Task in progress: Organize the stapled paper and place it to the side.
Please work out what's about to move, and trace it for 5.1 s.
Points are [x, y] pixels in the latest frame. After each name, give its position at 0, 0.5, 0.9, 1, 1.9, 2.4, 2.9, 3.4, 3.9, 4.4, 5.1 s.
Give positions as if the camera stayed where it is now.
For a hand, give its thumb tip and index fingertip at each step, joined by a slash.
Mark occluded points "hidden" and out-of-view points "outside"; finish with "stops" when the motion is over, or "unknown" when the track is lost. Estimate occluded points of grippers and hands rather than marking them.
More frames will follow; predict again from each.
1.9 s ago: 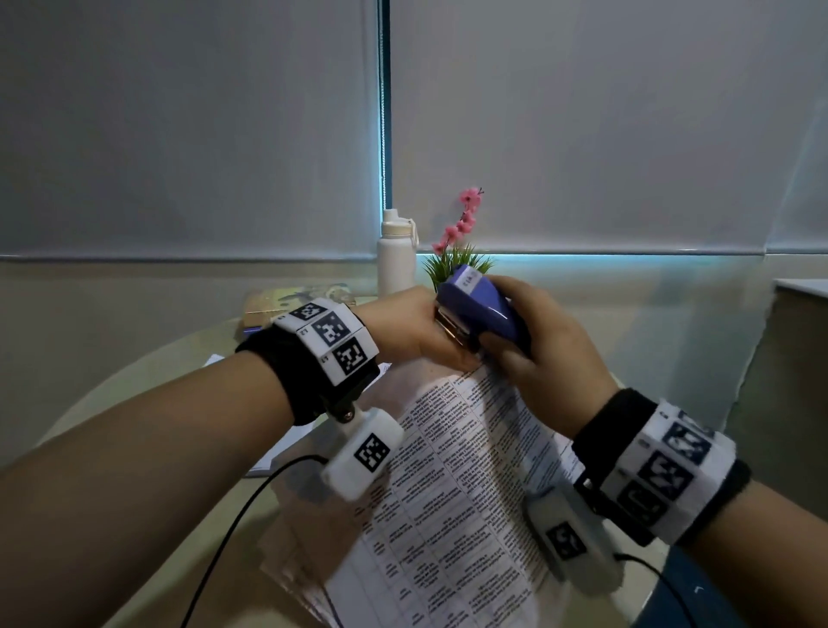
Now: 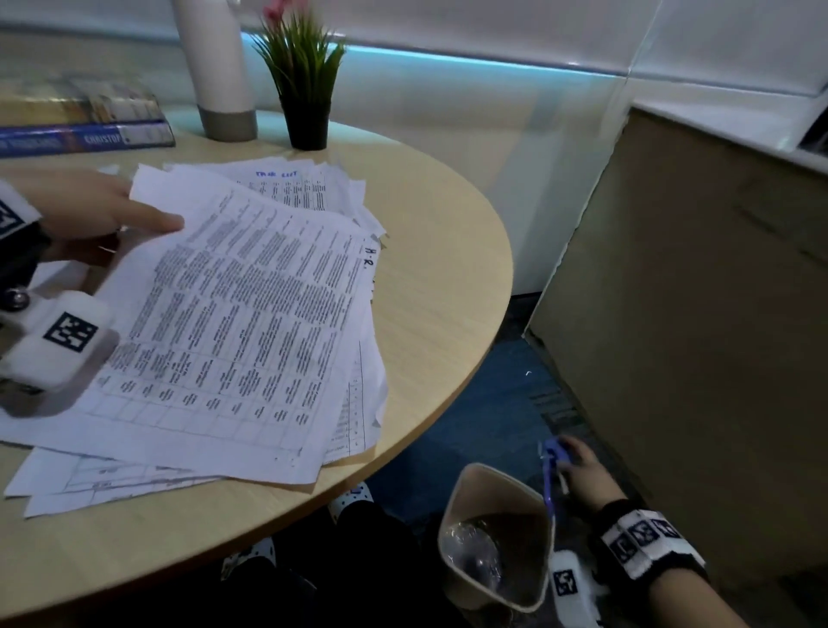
blue stapler: [551, 469] [463, 161] [433, 211] [432, 208] hidden hidden [370, 86] stops
paper stack marked H.R.: [233, 324] [240, 329] [236, 308] [241, 302] [225, 152] [244, 120] [239, 214] [240, 206] [245, 212] [226, 198] [256, 202]
left hand: [182, 225]/[185, 228] [126, 224]/[148, 212] [115, 202]/[145, 187] [114, 194]/[140, 169] outside [14, 6]/outside outside outside outside outside [11, 41]/outside
right hand: [559, 466]/[555, 439] [481, 182]/[455, 141] [444, 212]/[442, 204] [435, 204]/[443, 188] [343, 58]/[319, 36] [404, 104]/[405, 108] [404, 113]/[397, 123] [426, 78]/[418, 58] [470, 70]/[435, 81] [454, 29]/[435, 14] [379, 132]/[384, 115]

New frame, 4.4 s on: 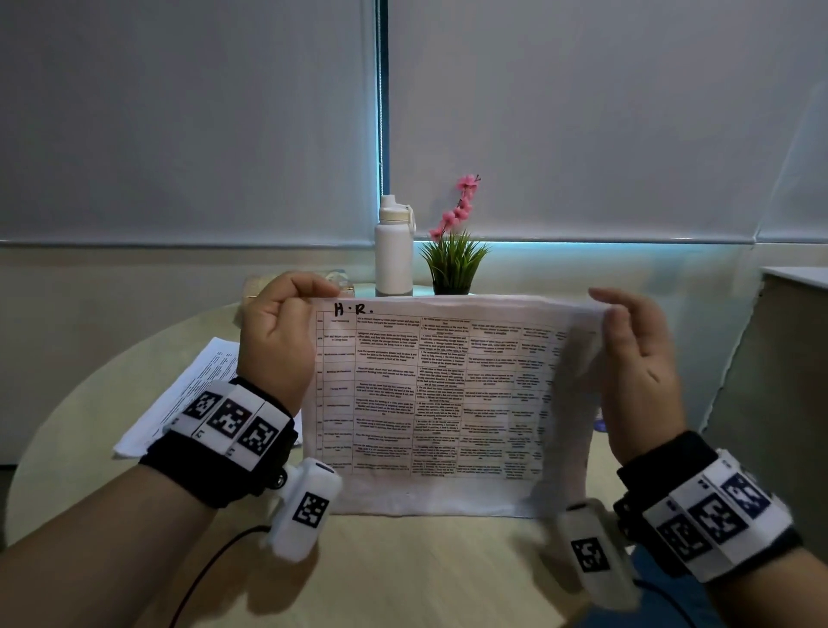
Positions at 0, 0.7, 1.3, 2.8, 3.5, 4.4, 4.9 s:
blue stapler: [600, 423] [600, 423] [600, 423] [600, 423] [600, 423] [574, 374] [502, 246]
paper stack marked H.R.: [450, 404] [457, 399] [476, 385] [470, 369] [475, 389] [391, 458] [448, 460]
left hand: [301, 304]/[335, 293] [344, 308]/[338, 299] [417, 311]/[428, 299] [379, 217]/[407, 221] [392, 228]/[395, 218] [359, 357]/[368, 358] [431, 344]/[437, 349]
right hand: [607, 307]/[591, 295] [547, 357]/[549, 343] [569, 307]/[554, 292] [569, 244]/[569, 239] [584, 228]/[575, 229] [573, 362]/[588, 366] [490, 201]/[493, 216]

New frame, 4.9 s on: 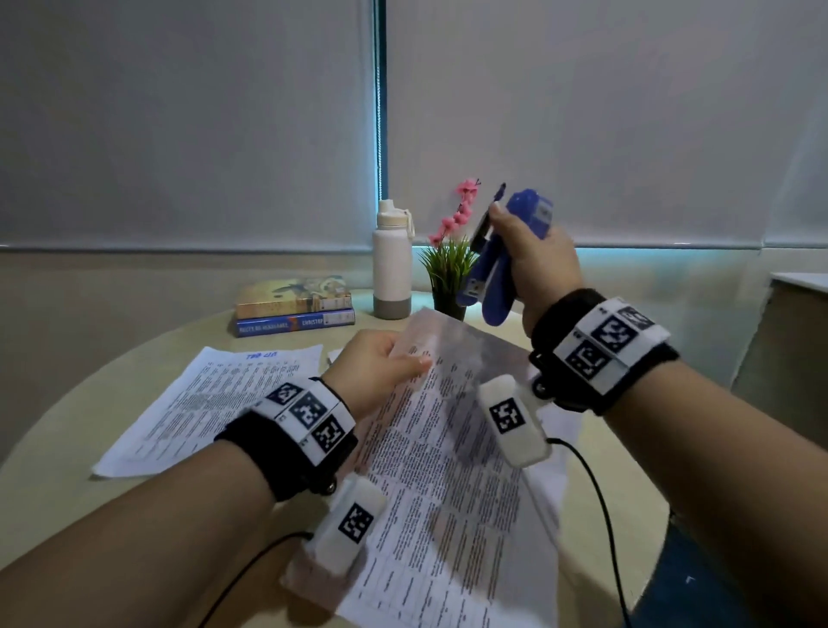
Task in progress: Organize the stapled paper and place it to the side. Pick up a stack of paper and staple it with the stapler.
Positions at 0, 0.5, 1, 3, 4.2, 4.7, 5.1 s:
blue stapler: [505, 256] [457, 269] [479, 252] [601, 424] stops
paper stack marked H.R.: [446, 486] [472, 502] [454, 495] hidden [187, 383] stops
left hand: [428, 358]/[434, 364] [451, 355]/[447, 363] [445, 381]/[437, 388] unknown
right hand: [491, 207]/[494, 223] [433, 214]/[444, 236] [463, 185]/[466, 222] unknown

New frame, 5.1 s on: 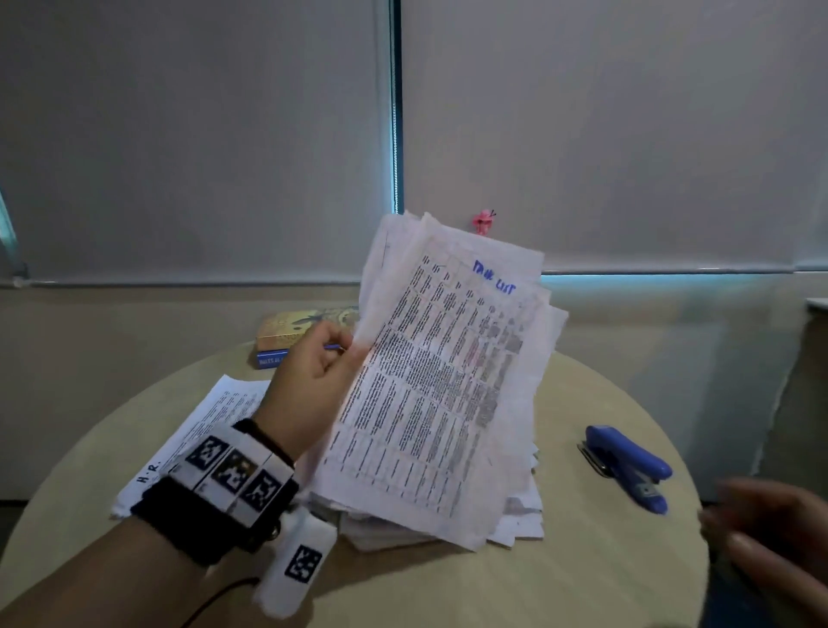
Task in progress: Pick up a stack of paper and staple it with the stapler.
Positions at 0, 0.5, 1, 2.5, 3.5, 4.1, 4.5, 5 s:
blue stapler: [626, 466] [626, 466] [626, 466] [506, 370] [499, 352] [608, 473] [613, 455] [531, 403]
paper stack marked TASK LIST: hidden [507, 448] [457, 464] [469, 481] [469, 485] [433, 406] [424, 438] [408, 527]

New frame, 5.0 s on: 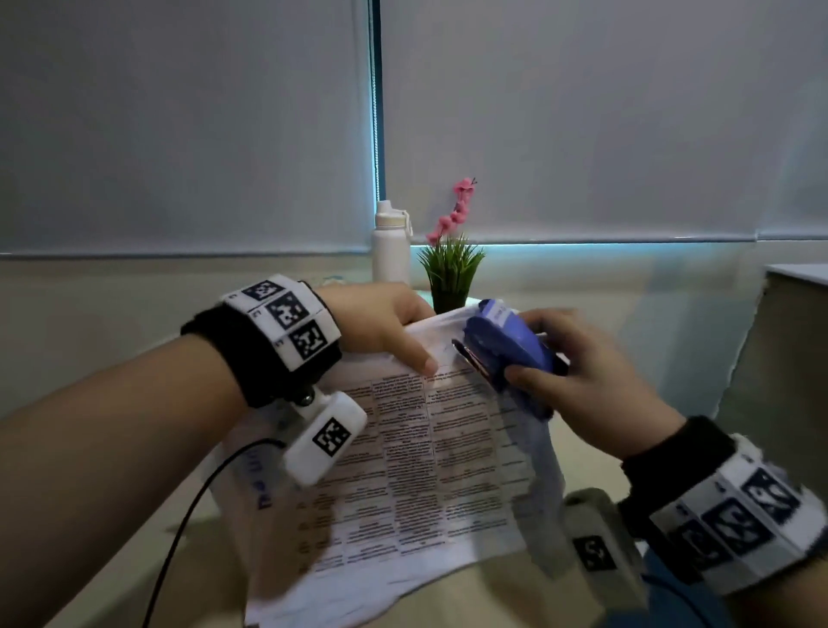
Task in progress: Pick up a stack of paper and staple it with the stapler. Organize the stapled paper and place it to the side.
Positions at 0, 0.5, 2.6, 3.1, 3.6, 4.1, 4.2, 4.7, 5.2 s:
blue stapler: [507, 352] [492, 353] outside outside outside [636, 397] [603, 400] stops
paper stack marked TASK LIST: [395, 466] [407, 490] hidden hidden [337, 534] [351, 540] [356, 539] [393, 503] [425, 470]
right hand: [511, 376]/[502, 344] [502, 375]/[486, 329] outside unknown

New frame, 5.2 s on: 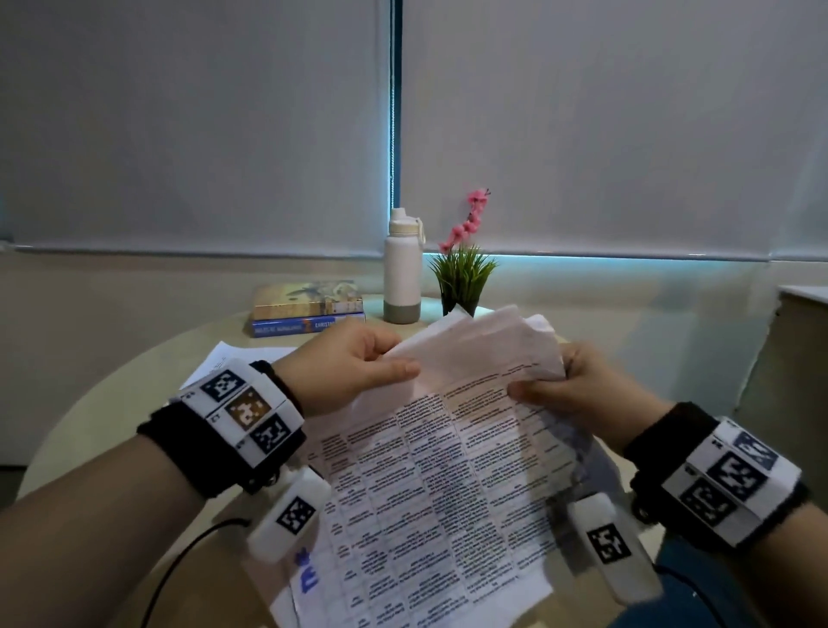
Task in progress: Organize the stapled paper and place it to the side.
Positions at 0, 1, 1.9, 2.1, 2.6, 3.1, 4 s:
paper stack marked TASK LIST: [433, 473] [448, 319] [443, 351] [457, 370] [462, 385] [456, 385] [464, 375]
left hand: [422, 367]/[425, 376] [380, 307]/[347, 288] [376, 322]/[385, 304] [398, 304]/[402, 288] [398, 245]/[379, 233] [401, 258]/[379, 249] [400, 251]/[373, 235]
right hand: [511, 392]/[503, 389] [549, 343]/[541, 331] [519, 395]/[509, 392] [532, 348]/[517, 335] [569, 249]/[568, 237] [547, 260]/[557, 231] [569, 258]/[564, 239]

